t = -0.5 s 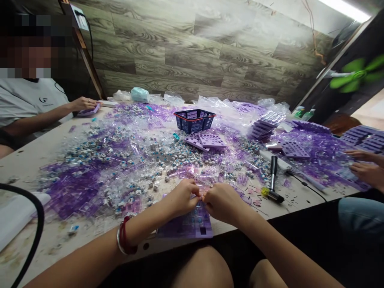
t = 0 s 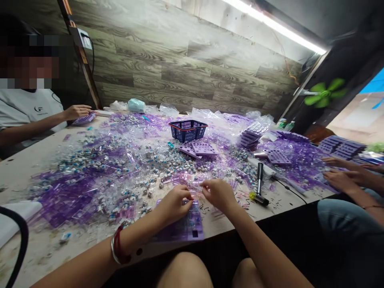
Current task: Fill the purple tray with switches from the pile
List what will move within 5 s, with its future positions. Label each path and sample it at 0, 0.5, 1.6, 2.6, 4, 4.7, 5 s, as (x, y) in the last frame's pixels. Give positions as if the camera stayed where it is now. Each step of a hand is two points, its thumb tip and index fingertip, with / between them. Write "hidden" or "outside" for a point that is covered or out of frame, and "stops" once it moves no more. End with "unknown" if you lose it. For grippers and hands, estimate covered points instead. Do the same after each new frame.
small blue and white switch: hidden hidden (210, 212) (195, 237) (195, 234) stops
right hand: (205, 187)/(201, 186) (205, 170)/(201, 172) (210, 211)/(204, 208) (200, 236)/(191, 238) (201, 231)/(196, 233) (199, 229)/(196, 223) (240, 186)/(238, 182)

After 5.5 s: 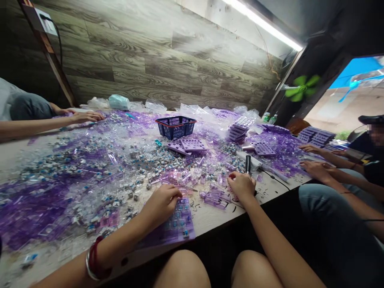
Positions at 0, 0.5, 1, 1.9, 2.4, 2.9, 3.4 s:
left hand: (175, 195)/(182, 199) (176, 190)/(184, 191) (187, 238)/(192, 232) (186, 237)/(185, 247) (185, 234)/(185, 245) (186, 242)/(183, 246) (154, 257)/(171, 238)
right hand: (230, 177)/(230, 177) (234, 178)/(234, 173) (196, 232)/(192, 230) (195, 236)/(191, 245) (192, 230)/(195, 246) (200, 239)/(187, 244) (205, 258)/(203, 234)

